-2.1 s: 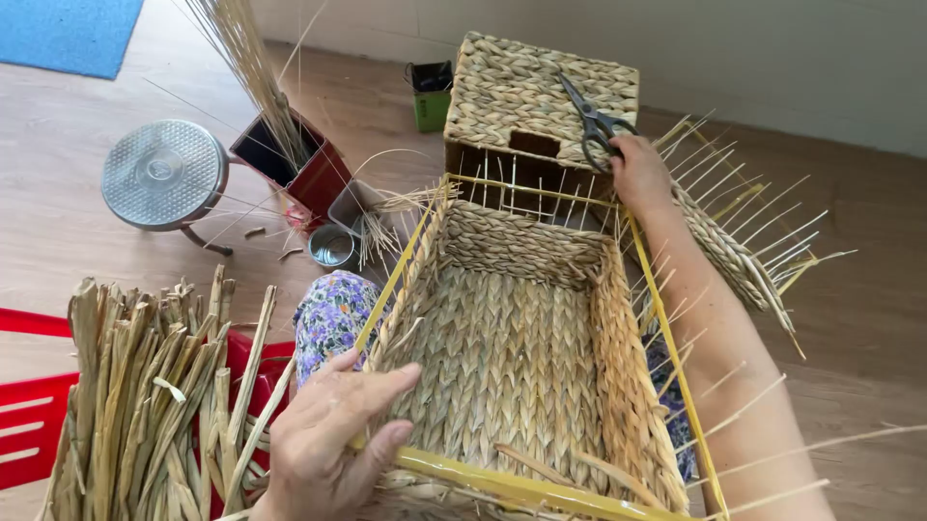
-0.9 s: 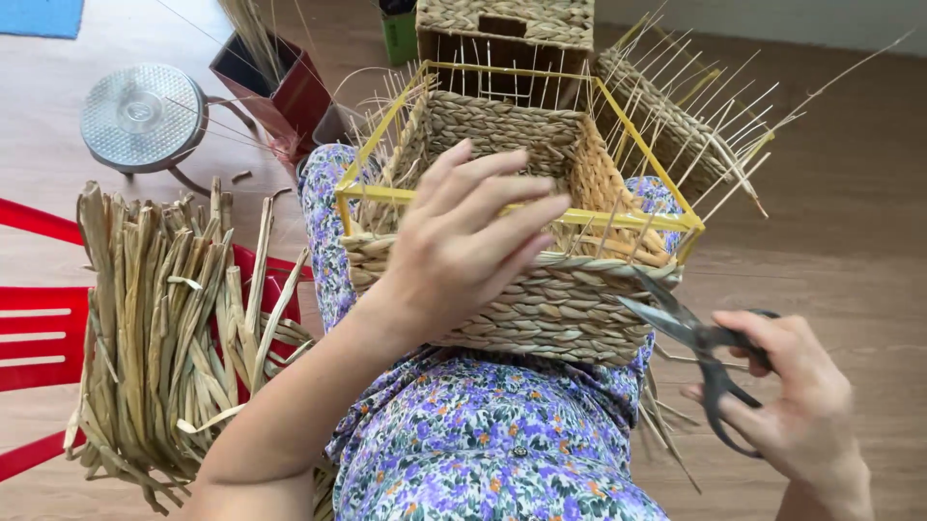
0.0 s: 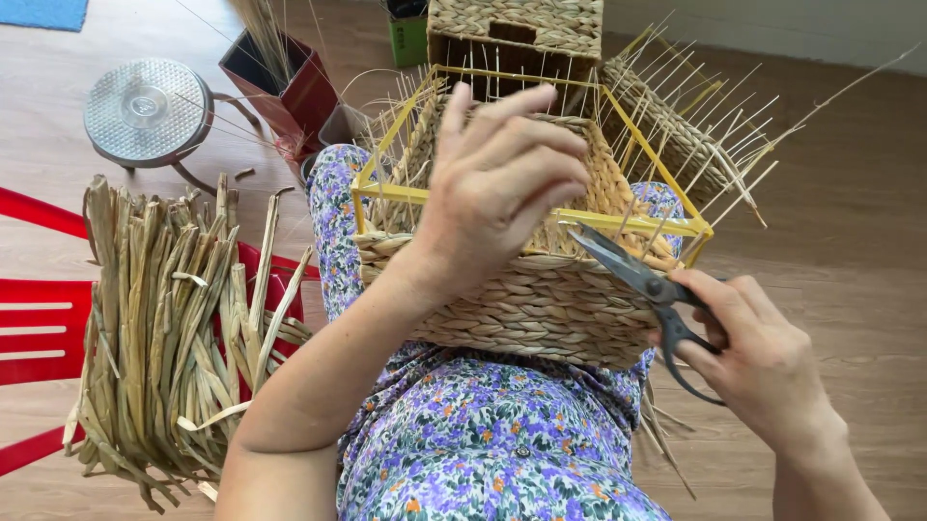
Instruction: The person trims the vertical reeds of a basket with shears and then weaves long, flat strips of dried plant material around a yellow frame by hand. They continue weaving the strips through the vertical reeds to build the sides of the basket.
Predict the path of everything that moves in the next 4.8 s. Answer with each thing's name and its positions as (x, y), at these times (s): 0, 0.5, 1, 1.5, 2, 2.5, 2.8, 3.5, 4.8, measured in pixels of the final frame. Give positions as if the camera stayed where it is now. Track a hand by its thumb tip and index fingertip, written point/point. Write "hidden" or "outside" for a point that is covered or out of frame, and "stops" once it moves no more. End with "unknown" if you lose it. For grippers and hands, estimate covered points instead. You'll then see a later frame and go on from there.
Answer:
black-handled metal shears: (660, 292) (632, 293) (637, 300) (606, 275) (594, 272) (631, 287) (585, 267) (568, 265) (569, 273)
woven basket with yellow frame: (521, 224) (521, 224) (521, 224) (521, 224) (508, 214) (478, 219) (489, 218) (490, 215) (496, 214)
left hand: (576, 192)/(573, 185) (565, 232)/(553, 224) (552, 187)/(541, 181) (505, 213)/(505, 161) (512, 226)/(504, 211) (484, 203)/(477, 177) (482, 218)/(472, 203) (481, 224)/(469, 208) (491, 204)/(479, 202)
right hand: (666, 336)/(681, 273) (642, 343)/(652, 275) (657, 348)/(657, 285) (615, 329)/(633, 254) (600, 322)/(611, 252) (633, 338)/(648, 268) (584, 326)/(600, 248) (577, 318)/(593, 243) (574, 321)/(587, 255)

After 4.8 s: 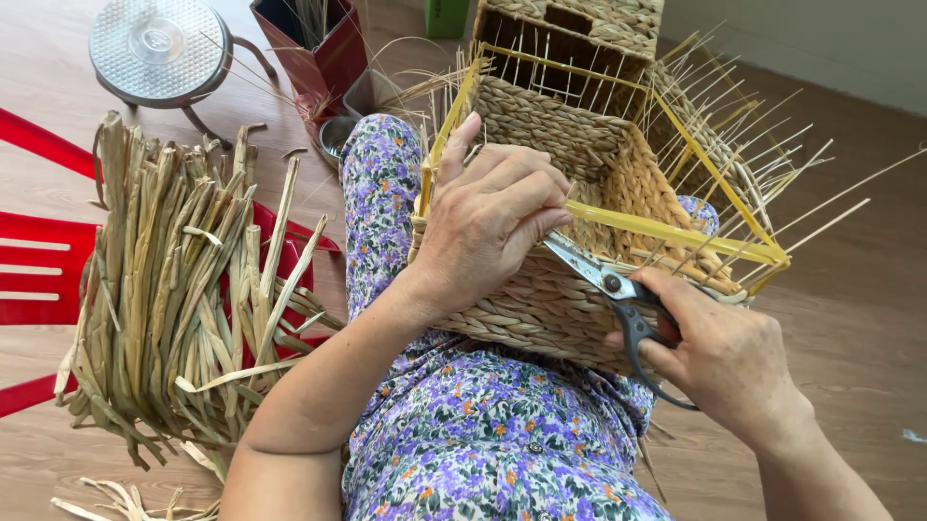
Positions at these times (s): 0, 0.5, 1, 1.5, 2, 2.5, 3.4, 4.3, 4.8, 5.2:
black-handled metal shears: (620, 288) (589, 375) (537, 331) (575, 356) (583, 354) (599, 349) (702, 358) (738, 374) (718, 344) (708, 327)
woven basket with yellow frame: (572, 220) (569, 206) (566, 196) (563, 209) (582, 205) (586, 212) (572, 206) (589, 232) (593, 201) (595, 186)
left hand: (567, 209)/(555, 206) (502, 249)/(517, 230) (509, 255)/(529, 222) (500, 262)/(525, 232) (558, 276)/(590, 245) (588, 289)/(605, 265) (642, 279)/(628, 276) (595, 301)/(618, 282) (202, 239)/(199, 233) (191, 240)/(174, 242)
right hand: (618, 337)/(642, 273) (604, 373)/(603, 327) (587, 337)/(556, 296) (613, 352)/(601, 324) (624, 356)/(612, 324) (632, 348)/(632, 314) (665, 341)/(696, 330) (710, 368)/(727, 341) unknown

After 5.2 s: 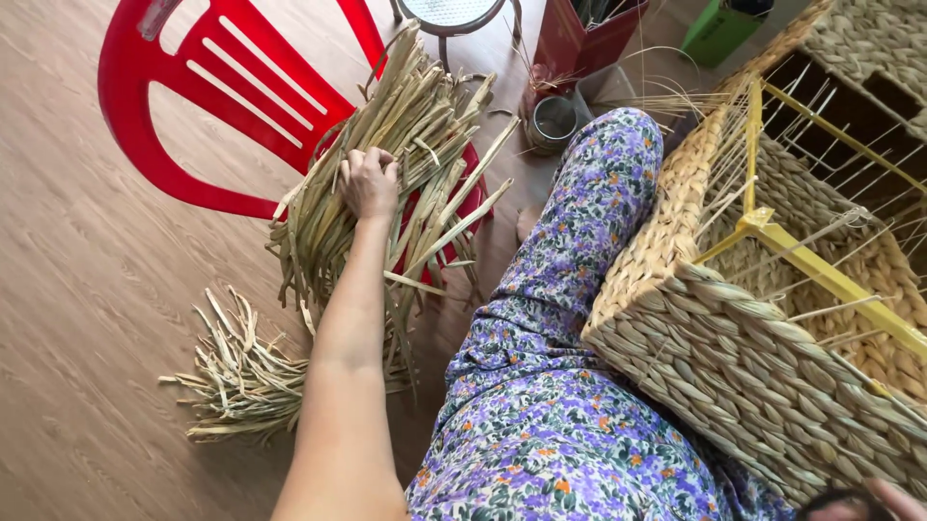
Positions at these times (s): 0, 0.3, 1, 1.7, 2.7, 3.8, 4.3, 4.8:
black-handled metal shears: (866, 513) (853, 497) (820, 489) (814, 491) (807, 491) (718, 416) (628, 344) (579, 299)
woven basket with yellow frame: (810, 302) (800, 292) (799, 302) (802, 309) (816, 320) (842, 353) stops
long flat dried plant strip: hidden hidden hidden hidden hidden hidden (501, 190) (539, 227)
left hand: (396, 161)/(385, 157) (386, 143)/(388, 140) (408, 157)/(401, 150) (400, 145)/(388, 139) (463, 139)/(458, 127) unknown

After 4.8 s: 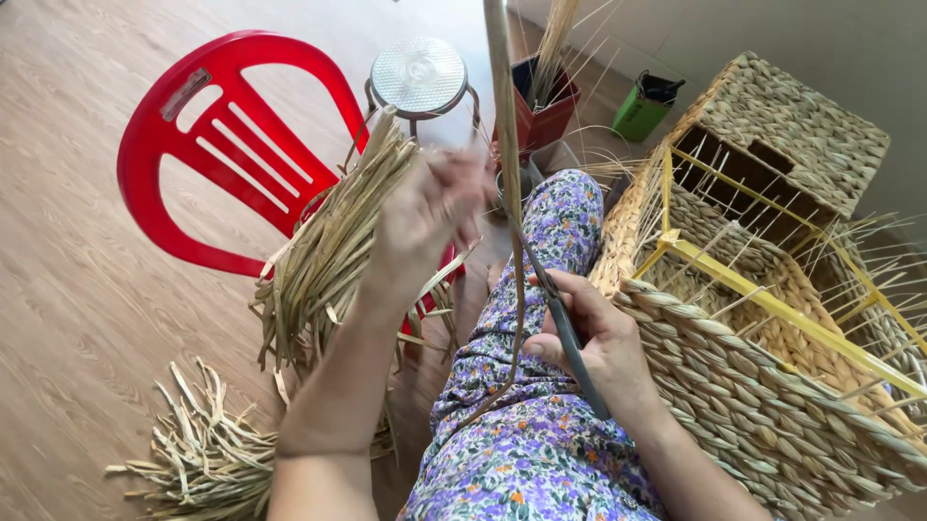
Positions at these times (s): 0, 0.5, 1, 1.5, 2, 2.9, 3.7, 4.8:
black-handled metal shears: (552, 297) (530, 292) (519, 288) (518, 291) (523, 291) (669, 413) (696, 357) (624, 374)
long flat dried plant strip: (514, 239) (501, 269) (495, 277) (495, 287) (506, 357) (447, 178) (692, 235) (621, 230)
left hand: (475, 186)/(476, 157) (494, 262)/(495, 255) (490, 265)/(488, 266) (488, 271)/(485, 269) (490, 284)/(490, 277) (381, 184)/(374, 179) (619, 393)/(639, 381) (610, 381)/(606, 370)
right hand: (527, 348)/(539, 276) (507, 344)/(519, 277) (505, 337)/(510, 281) (504, 335)/(506, 291) (510, 339)/(510, 300) (674, 470)/(628, 391) (645, 382)/(667, 333) (637, 410)/(647, 359)

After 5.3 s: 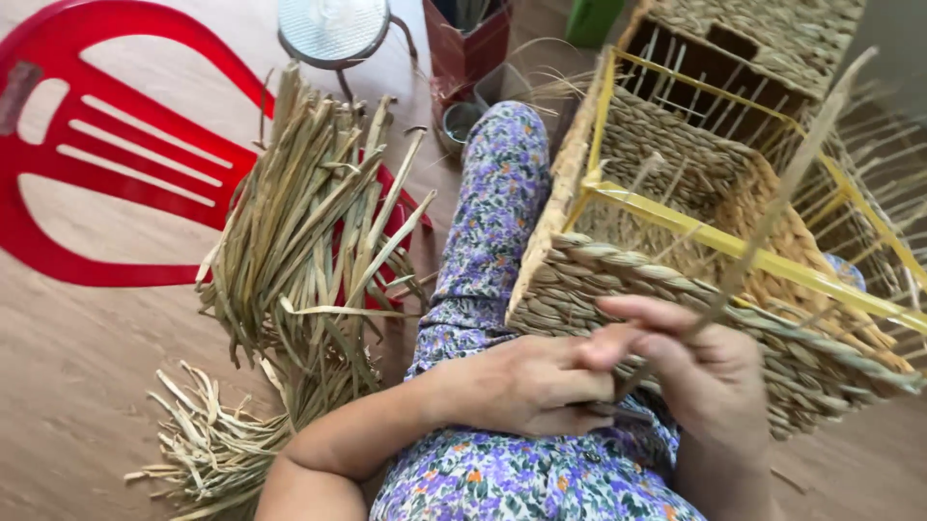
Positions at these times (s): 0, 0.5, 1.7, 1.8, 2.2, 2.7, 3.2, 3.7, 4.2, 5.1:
black-handled metal shears: (608, 410) (328, 207) (356, 212) stops
woven basket with yellow frame: (710, 258) (710, 258) (718, 245) (726, 240) (729, 239) (735, 230) (721, 226) (753, 221) (747, 225) (747, 217)
long flat dried plant strip: (760, 232) (863, 379) (758, 385) (764, 385) (753, 373) (759, 325) (725, 290) (753, 327) (689, 367) (739, 411)
left hand: (593, 430)/(595, 409) (336, 223)/(336, 222) (693, 288)/(698, 279) (687, 288)/(705, 276) (663, 267)/(672, 250) (677, 258)/(673, 250) (621, 254)/(608, 250) (667, 286)/(722, 262) (697, 275)/(718, 260) (687, 278)/(710, 262)
right hand: (633, 343)/(613, 294) (910, 440)/(879, 406) (772, 442)/(771, 409) (777, 443)/(776, 410) (790, 410)/(784, 372) (765, 351)/(768, 325) (730, 302)/(738, 291) (745, 345)/(753, 330) (683, 406)/(692, 392) (777, 434)/(792, 414)

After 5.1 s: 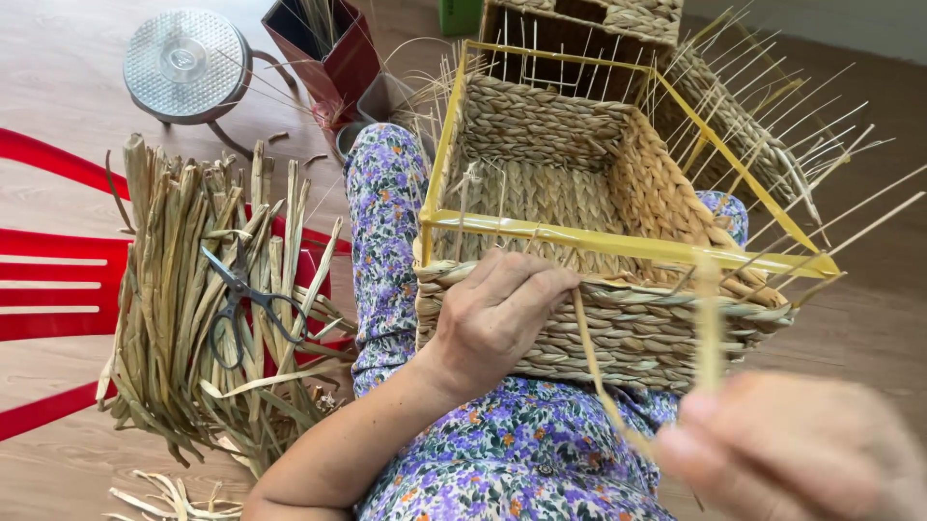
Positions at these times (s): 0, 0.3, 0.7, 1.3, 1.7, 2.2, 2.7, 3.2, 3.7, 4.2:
long flat dried plant strip: (623, 427) (584, 422) (630, 332) (645, 185) (656, 178) (651, 163) (627, 164) (563, 310) (501, 377) (512, 335)
left hand: (560, 289)/(570, 274) (553, 294)/(574, 272) (558, 287)/(571, 265) (568, 286)/(578, 271) (531, 328)/(568, 295) (543, 324)/(576, 283) (588, 324)/(555, 290) (535, 390)/(526, 384) (436, 480)/(445, 453) (504, 350)/(519, 372)
right hand: (664, 439)/(664, 426) (642, 427)/(635, 397) (610, 258)/(617, 245) (696, 135)/(676, 110) (595, 195)/(582, 201) (605, 169)/(601, 169) (566, 218)/(565, 209) (637, 338)/(632, 300) (586, 291)/(587, 265) (592, 281)/(594, 267)

